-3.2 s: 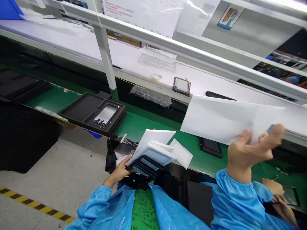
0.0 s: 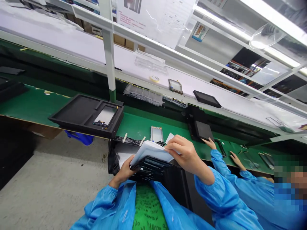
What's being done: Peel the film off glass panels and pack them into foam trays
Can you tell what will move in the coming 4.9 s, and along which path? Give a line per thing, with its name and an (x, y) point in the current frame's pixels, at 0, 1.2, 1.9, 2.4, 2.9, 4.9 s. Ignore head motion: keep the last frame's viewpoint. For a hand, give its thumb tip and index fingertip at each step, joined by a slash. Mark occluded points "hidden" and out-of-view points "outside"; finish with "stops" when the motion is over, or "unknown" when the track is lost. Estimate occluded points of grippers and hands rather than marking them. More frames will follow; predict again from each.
stack of black plastic frames: (150, 170) (154, 167) (154, 171) (156, 170) (160, 168) (157, 144)
bunch of white foam sleeves: (152, 152) (163, 140) (168, 141) (164, 141) (170, 140) (197, 137)
left hand: (139, 169)/(140, 160) (145, 162)/(145, 151) (147, 164)/(147, 153) (148, 163)/(149, 151) (150, 159)/(150, 150) (156, 139)/(153, 138)
right hand: (170, 149)/(167, 151) (177, 135)/(172, 133) (188, 138)/(185, 137) (183, 140)/(184, 141) (187, 133)/(188, 136) (204, 129)/(203, 131)

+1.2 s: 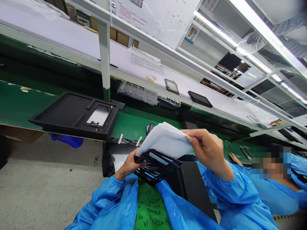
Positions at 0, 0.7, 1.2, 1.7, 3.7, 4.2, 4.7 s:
stack of black plastic frames: (156, 167) (156, 171) (160, 170) (162, 168) (156, 144) (163, 144) (174, 141)
bunch of white foam sleeves: (166, 141) (171, 142) (168, 142) (173, 141) (192, 135) (172, 139) (174, 140)
left hand: (147, 163)/(145, 152) (149, 165)/(149, 154) (151, 164)/(151, 152) (153, 160)/(152, 151) (155, 139)/(152, 138) (159, 141)/(157, 145) (168, 144)/(165, 145)
right hand: (185, 137)/(180, 135) (198, 140)/(195, 139) (196, 143)/(195, 143) (196, 135)/(195, 138) (198, 128)/(197, 129) (177, 132)/(179, 130) (188, 132)/(182, 125)

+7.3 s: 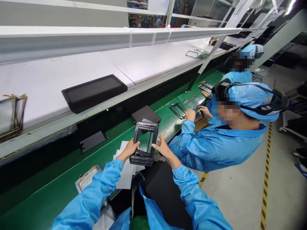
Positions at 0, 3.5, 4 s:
stack of black plastic frames: (145, 143) (176, 109) (176, 109)
glass display panel: (93, 141) hidden (86, 169)
right hand: (152, 144)/(159, 132) (145, 129)/(145, 126) (51, 194)/(63, 179)

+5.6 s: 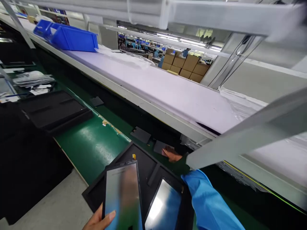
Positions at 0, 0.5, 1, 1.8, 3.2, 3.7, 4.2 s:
glass display panel: (123, 197) (133, 197) outside outside (128, 174) stops
glass display panel: (162, 148) (192, 150) hidden hidden hidden hidden hidden
glass display panel: (141, 134) (141, 134) (141, 134) (141, 134) (152, 134) outside (163, 213)
glass display panel: (96, 101) (96, 101) (96, 101) (96, 101) (105, 104) (99, 112) (87, 127)
left hand: (111, 206)/(114, 192) (125, 195)/(129, 185) outside outside (108, 114)/(109, 112) unknown
right hand: (169, 158)/(163, 149) (199, 165)/(197, 161) unknown

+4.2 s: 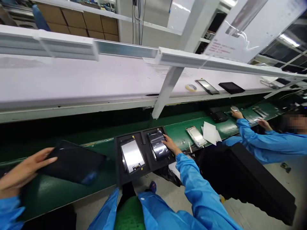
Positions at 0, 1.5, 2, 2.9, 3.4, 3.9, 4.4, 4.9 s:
bunch of white foam sleeves: (211, 133) (211, 134) (211, 139) (215, 158) (212, 170) (205, 168) (208, 160) (203, 155)
single white foam sleeve: (219, 137) (219, 137) (219, 138) (233, 149) (229, 165) (223, 163) (234, 172) (253, 163)
glass display panel: (72, 162) hidden hidden (132, 160) stops
left hand: (61, 155)/(59, 150) (212, 159)/(211, 155) (216, 135)/(212, 135) (215, 153)/(207, 145) (219, 164)/(212, 163) (221, 171)/(211, 165) (227, 183)/(217, 174) (221, 177)/(211, 169)
right hand: (161, 141)/(161, 134) (214, 143)/(210, 138) (221, 148)/(216, 141) (244, 141)/(237, 140) (243, 156)/(236, 155) (252, 161)/(244, 161) (284, 177)/(279, 179) outside

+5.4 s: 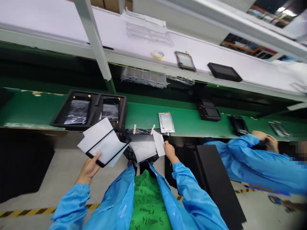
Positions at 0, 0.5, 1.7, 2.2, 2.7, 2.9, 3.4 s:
bunch of white foam sleeves: (100, 141) (117, 144) (140, 146) (141, 148) stops
single white foam sleeve: (159, 143) (146, 145) hidden hidden hidden hidden hidden
single black plastic frame: (106, 148) (126, 147) (155, 156) (173, 146) (174, 142) (167, 144) (158, 150)
left hand: (102, 152)/(102, 146) (118, 151)/(118, 148) (138, 145)/(139, 146) (151, 146)/(150, 141) (153, 142)/(151, 143) (150, 132)/(150, 133) (159, 143)/(157, 143)
right hand: (166, 146)/(165, 146) (153, 141)/(153, 141) (164, 155)/(164, 155) (182, 149)/(180, 153) (186, 144)/(184, 149) (181, 142)/(181, 147) (182, 144)/(175, 143)

